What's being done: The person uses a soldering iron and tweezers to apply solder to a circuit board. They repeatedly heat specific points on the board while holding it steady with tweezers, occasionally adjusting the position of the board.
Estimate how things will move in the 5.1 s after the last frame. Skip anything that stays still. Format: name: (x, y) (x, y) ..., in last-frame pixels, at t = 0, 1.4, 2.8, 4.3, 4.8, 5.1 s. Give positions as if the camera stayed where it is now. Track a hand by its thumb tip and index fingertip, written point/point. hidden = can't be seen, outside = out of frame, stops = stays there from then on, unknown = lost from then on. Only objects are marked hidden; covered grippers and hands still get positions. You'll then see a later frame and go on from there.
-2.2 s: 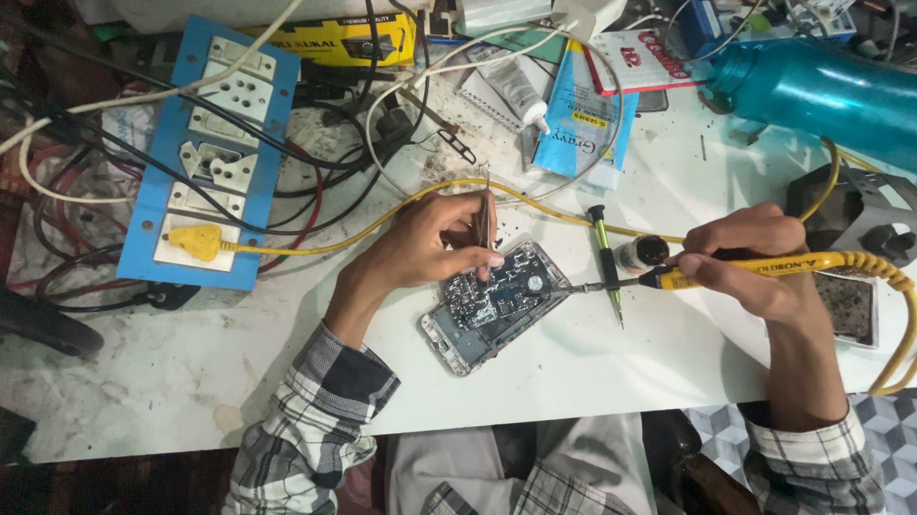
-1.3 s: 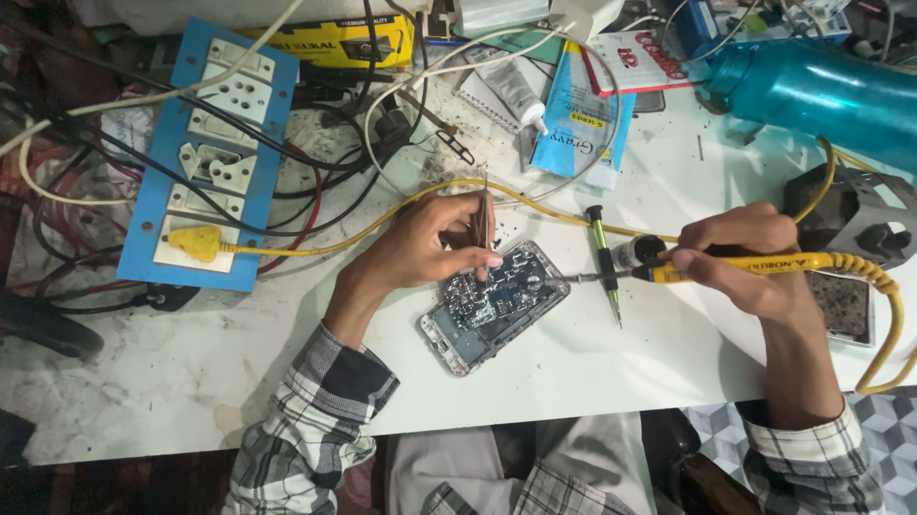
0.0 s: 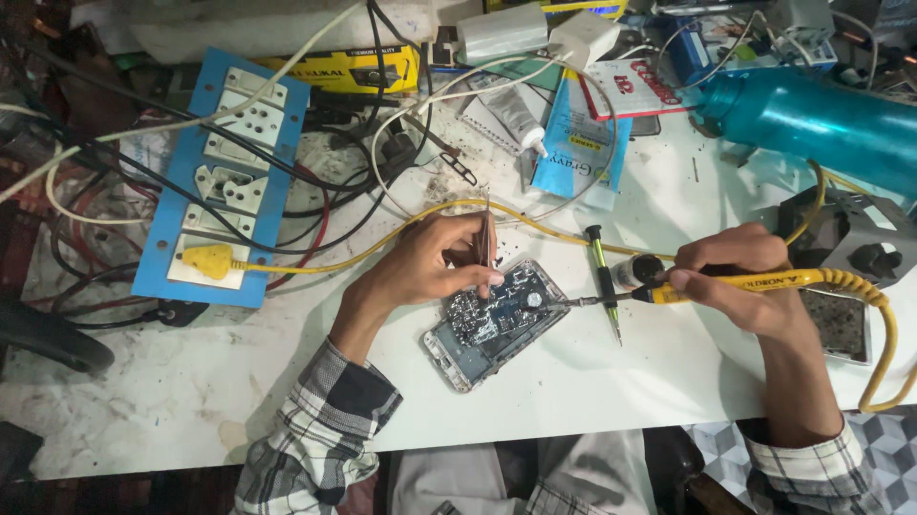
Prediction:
left hand: (499, 281)/(486, 265) (498, 281)/(485, 264) (499, 282)/(484, 265) (501, 280)/(486, 263) (498, 278)/(498, 245) (502, 267)/(501, 246)

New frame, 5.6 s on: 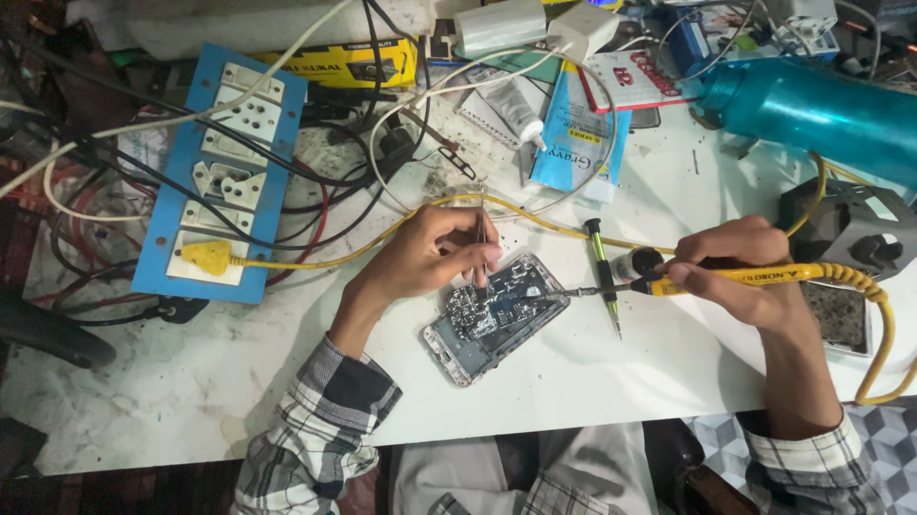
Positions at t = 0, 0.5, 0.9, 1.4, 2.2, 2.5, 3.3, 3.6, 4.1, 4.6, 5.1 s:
right hand: (681, 268)/(678, 274) (682, 275)/(682, 281) (681, 277)/(689, 287) (690, 273)/(692, 278) (691, 267)/(684, 270) (689, 269)/(681, 272) (684, 266)/(683, 271) (685, 271)/(682, 278) (677, 264)/(671, 268) (675, 260)/(670, 260) (687, 257)/(680, 255)

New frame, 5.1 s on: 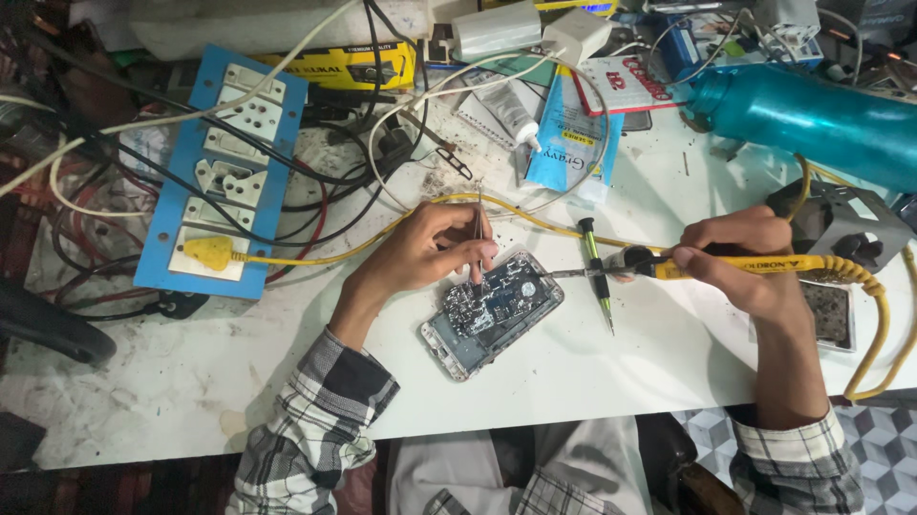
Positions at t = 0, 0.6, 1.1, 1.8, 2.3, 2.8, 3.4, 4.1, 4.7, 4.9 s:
yellow soldering iron: (701, 267) (701, 267) (701, 265) (698, 268) (699, 270) (696, 266) (690, 268) (681, 274) stops
right hand: (685, 256)/(678, 255) (685, 256)/(683, 254) (687, 254)/(686, 258) (682, 255)/(679, 257) (681, 257)/(678, 257) (683, 255)/(676, 257) (671, 252)/(669, 260) (660, 260)/(662, 265) stops

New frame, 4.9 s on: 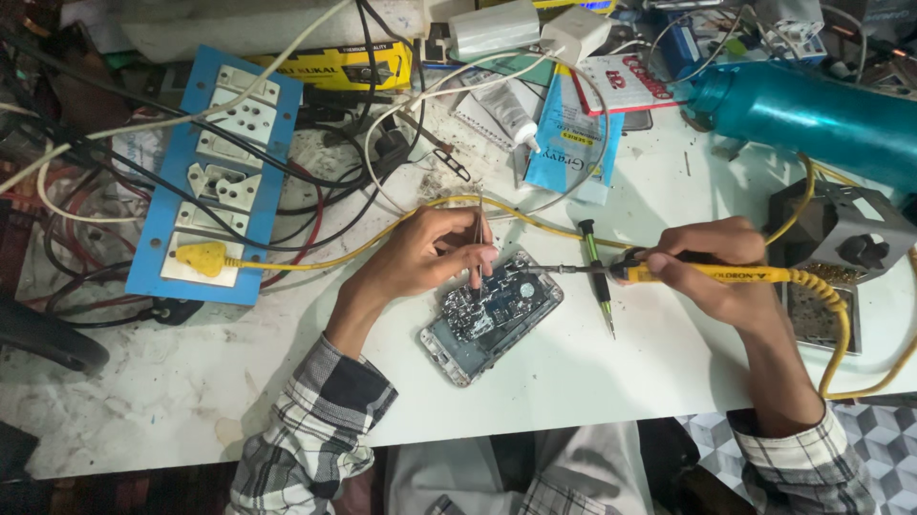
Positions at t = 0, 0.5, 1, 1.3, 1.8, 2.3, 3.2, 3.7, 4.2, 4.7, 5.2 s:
yellow soldering iron: (673, 273) (680, 274) (685, 274) (682, 275) (675, 278) (677, 273) (669, 281) (663, 287) (666, 280) (661, 282) (656, 284)
right hand: (654, 258)/(655, 264) (660, 258)/(664, 265) (665, 257)/(667, 264) (663, 259)/(666, 264) (658, 264)/(657, 269) (662, 258)/(660, 270) (653, 270)/(648, 271) (646, 277)/(650, 281) (649, 267)/(641, 266) (645, 267)/(644, 268) (636, 272)/(634, 275)

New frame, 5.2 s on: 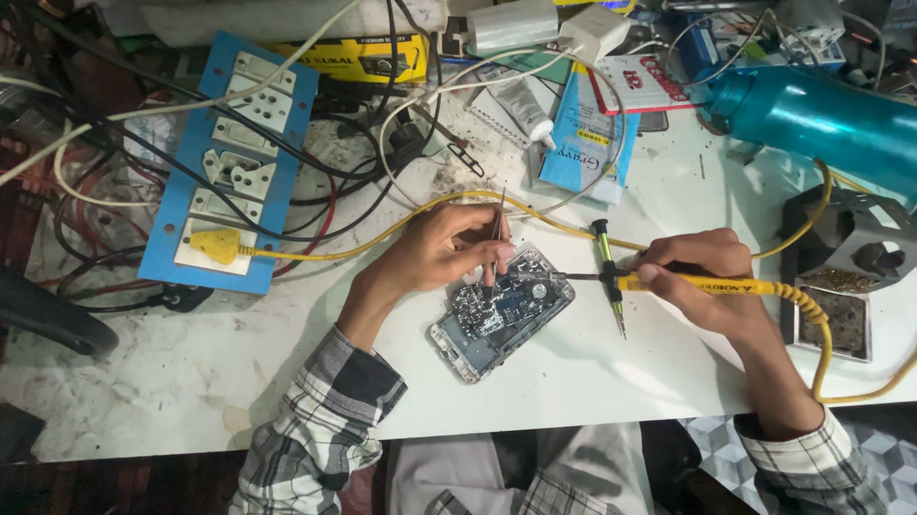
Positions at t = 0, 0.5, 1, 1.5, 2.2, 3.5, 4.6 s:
yellow soldering iron: (666, 283) (665, 283) (657, 256) (662, 257) (663, 261) (664, 262) (647, 267)
right hand: (647, 271)/(645, 274) (651, 271)/(648, 273) (638, 246)/(640, 256) (645, 244)/(634, 250) (647, 250)/(639, 257) (645, 252)/(638, 254) (633, 257)/(629, 262)

